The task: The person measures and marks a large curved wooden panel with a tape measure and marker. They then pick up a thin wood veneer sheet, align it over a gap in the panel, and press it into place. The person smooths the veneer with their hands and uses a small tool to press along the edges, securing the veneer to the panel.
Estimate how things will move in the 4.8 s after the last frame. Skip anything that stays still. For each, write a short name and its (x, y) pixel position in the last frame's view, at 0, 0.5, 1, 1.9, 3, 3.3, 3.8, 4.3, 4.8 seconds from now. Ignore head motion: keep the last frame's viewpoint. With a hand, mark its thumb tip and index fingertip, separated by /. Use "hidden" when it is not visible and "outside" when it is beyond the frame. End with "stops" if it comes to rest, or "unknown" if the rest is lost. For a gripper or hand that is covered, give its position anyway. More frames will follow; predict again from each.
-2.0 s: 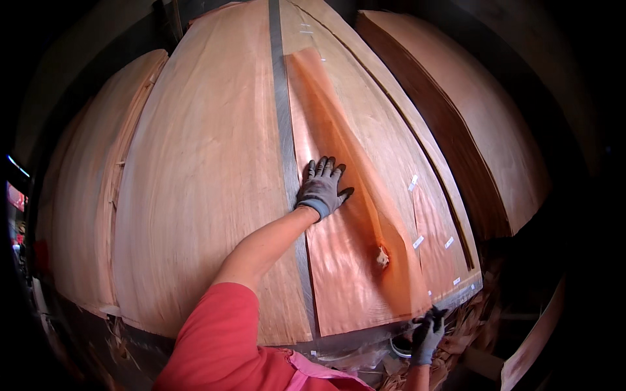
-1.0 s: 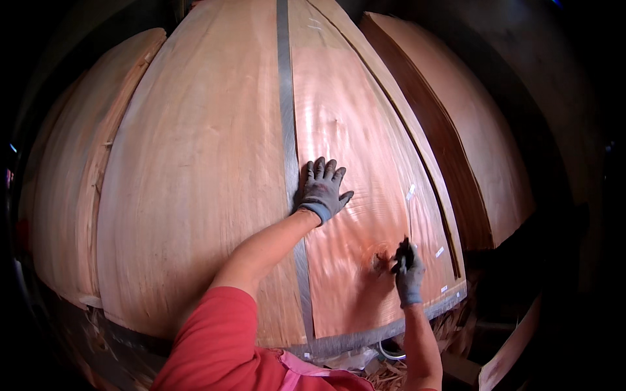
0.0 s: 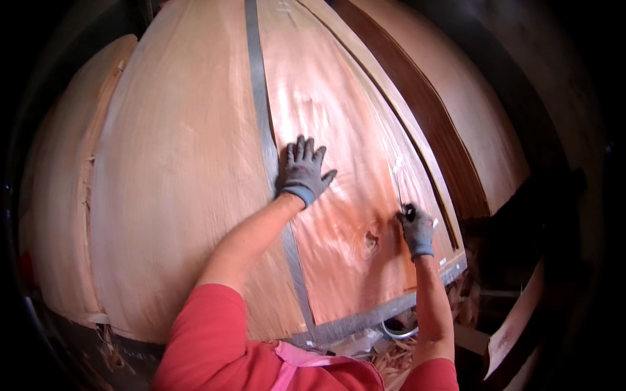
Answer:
thin reddish veneer sheet: (337, 186) (325, 212) stops
veneer strip with knot hole: (364, 176) (377, 184) (377, 184) (377, 184) (371, 192) (383, 195) (405, 148) (401, 169) (402, 106)
black utility knife: (407, 210) (340, 112) (325, 93) (358, 235) (414, 267) (448, 256) (483, 175) (353, 200) (345, 200)
right hand: (403, 213)/(408, 209) (342, 119)/(344, 116) (329, 97)/(328, 94) (366, 244)/(357, 223) (409, 273)/(415, 271) (437, 260)/(442, 259) (476, 174)/(481, 171) (354, 181)/(353, 211) (416, 128)/(421, 122)

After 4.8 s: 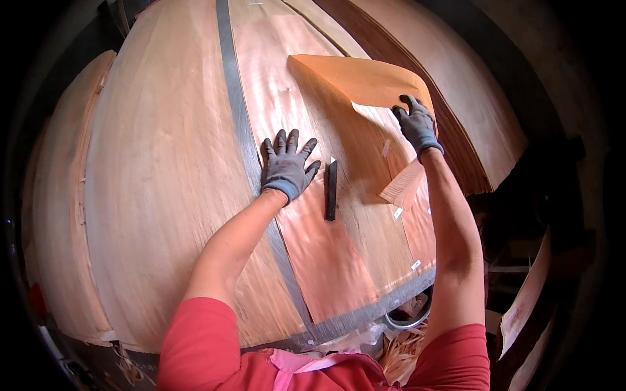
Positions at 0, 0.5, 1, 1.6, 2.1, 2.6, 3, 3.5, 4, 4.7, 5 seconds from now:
veneer strip with knot hole: (377, 83) (385, 109) (364, 98) stops
white paper tape strip: hidden hidden hidden (263, 382) (263, 382) (267, 368) (274, 356) (289, 365) (332, 328) (363, 289) (356, 290)
left hand: (317, 161)/(313, 138) (311, 159)/(304, 129) (311, 156)/(304, 128) (259, 331)/(258, 321) (247, 372)/(245, 370) (268, 380)/(266, 372) (276, 375)/(271, 367) (261, 360)/(278, 351) (320, 335)/(325, 337) (351, 290)/(354, 284) (355, 290)/(351, 294)
right hand: (396, 105)/(401, 98) (398, 169)/(389, 156) (373, 292)/(377, 275) (380, 282)/(378, 269) (352, 318)/(341, 307) (312, 367)/(302, 359) (282, 350)/(277, 351) (303, 344)/(296, 343) (376, 310)/(375, 294) (371, 303)/(383, 283) (369, 304)/(367, 283)

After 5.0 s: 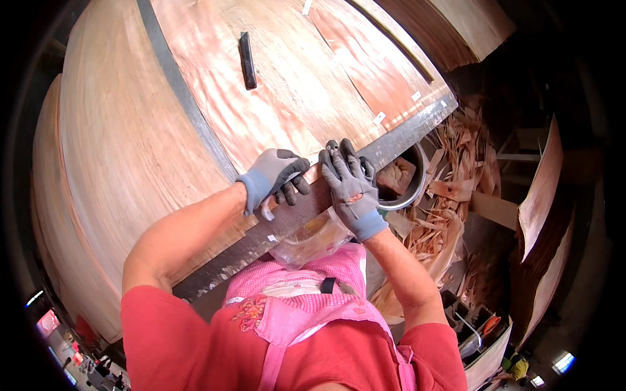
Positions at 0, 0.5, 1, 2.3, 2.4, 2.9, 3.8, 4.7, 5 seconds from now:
black utility knife: (247, 61) (247, 61) (247, 61) (318, 53) (321, 45) (332, 53) stops
white paper tape strip: (309, 161) (257, 89) (255, 98) (245, 62) (249, 63) (239, 76) (221, 80) (226, 15) (223, 19)
left hand: (307, 162)/(308, 170) (255, 92)/(258, 100) (260, 101)/(269, 98) (247, 71)/(246, 77) (250, 71)/(248, 76) (240, 74)/(237, 86) (208, 90)/(209, 97) (223, 25)/(223, 30) (227, 22)/(224, 27)
right hand: (338, 182)/(325, 154) (332, 172)/(328, 141) (284, 113)/(271, 88) (314, 65)/(323, 31) (293, 71)/(299, 30) (271, 83)/(264, 54) (268, 89)/(254, 73) (251, 37)/(239, 13) (243, 27)/(233, 11)

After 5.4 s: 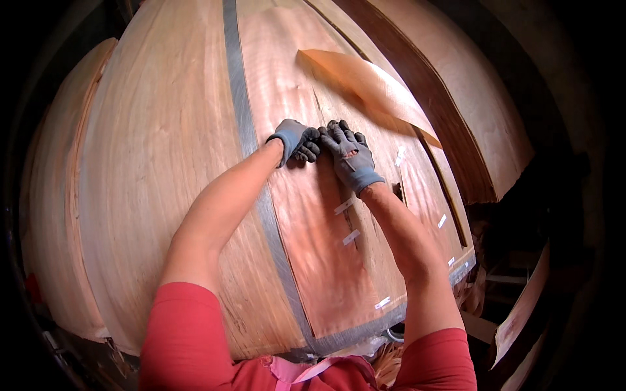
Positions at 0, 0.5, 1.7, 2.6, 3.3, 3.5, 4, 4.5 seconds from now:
black utility knife: (400, 193) (400, 193) (400, 193) (400, 193) (405, 203) (430, 212) (425, 307) (387, 346)
left hand: (317, 132)/(315, 139) (293, 125)/(289, 130) (361, 198)/(360, 203) (318, 222)/(321, 192) (336, 230)/(337, 198) (327, 232)/(331, 200) (341, 240)/(336, 212) outside/(287, 385)
right hand: (334, 150)/(322, 132) (328, 150)/(311, 137) (364, 229)/(382, 202) (356, 226)/(358, 204) (414, 200)/(418, 185) (446, 204)/(437, 189) (438, 323)/(423, 307) (385, 361)/(380, 353)

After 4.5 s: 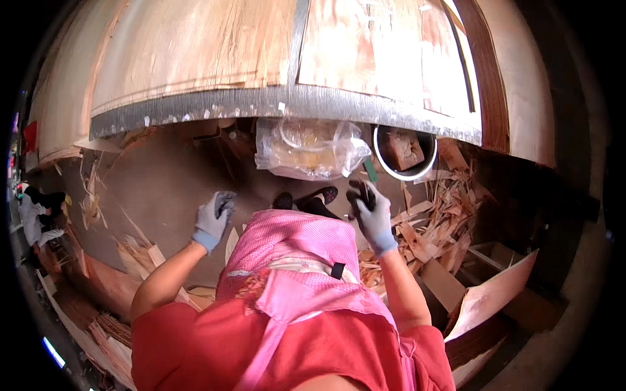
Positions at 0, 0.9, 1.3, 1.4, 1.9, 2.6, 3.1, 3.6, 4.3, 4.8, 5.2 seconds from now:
black utility knife: (363, 194) (381, 180) (366, 176) (371, 176) (389, 176) (508, 165) (567, 165) (438, 155) (421, 158) (423, 137) hidden
long white paper tape strip: hidden hidden hidden hidden hidden (424, 157) (457, 133) (402, 149) (414, 164) (423, 176) (408, 185)
left hand: (228, 205)/(232, 194) (329, 171)/(336, 172) (317, 174)/(325, 176) (323, 170)/(331, 171) (342, 145)/(352, 145) (311, 136)/(313, 131) (272, 154)/(285, 149) (278, 173)/(284, 168) (384, 166)/(386, 155) (360, 147)/(356, 133) (379, 182)/(364, 151)
right hand: (356, 198)/(354, 184) (370, 179)/(373, 163) (356, 164)/(359, 154) (361, 167)/(364, 157) (387, 177)/(384, 162) (499, 176)/(497, 171) (555, 160)/(555, 151) (442, 162)/(436, 144) (402, 172)/(399, 169) (413, 140)/(413, 142) (397, 177)/(395, 179)

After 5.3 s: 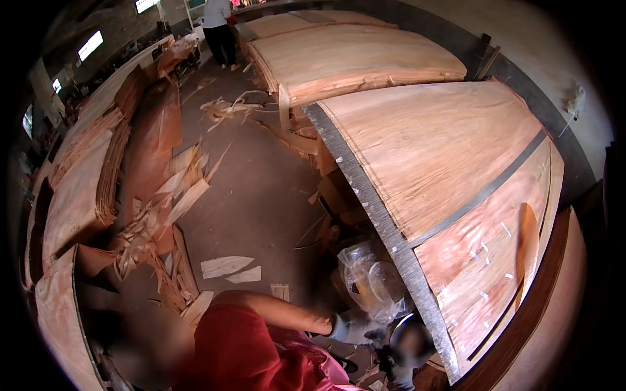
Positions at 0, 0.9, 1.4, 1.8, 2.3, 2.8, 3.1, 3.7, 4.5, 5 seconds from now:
black utility knife: hidden hidden hidden hidden hidden (248, 168) (272, 226) (324, 334) outside (406, 354)
long white paper tape strip: (391, 357) (362, 345) (290, 248) (246, 176) (249, 149) (255, 153) (283, 201) (335, 315) (403, 384) (404, 334)
left hand: (378, 345)/(385, 334) (318, 342)/(317, 340) (215, 253)/(221, 259) (222, 190)/(225, 195) (235, 163)/(240, 170) (240, 153)/(239, 172) (266, 209)/(262, 214) (327, 298)/(329, 295) (409, 327)/(411, 321) (408, 329)/(410, 321)
right hand: (382, 355)/(380, 354) (326, 349)/(327, 340) (224, 254)/(225, 253) (230, 186)/(230, 186) (246, 165)/(246, 159) (249, 174)/(252, 156) (267, 234)/(278, 213) (316, 331)/(323, 326) outside (405, 354)/(408, 352)

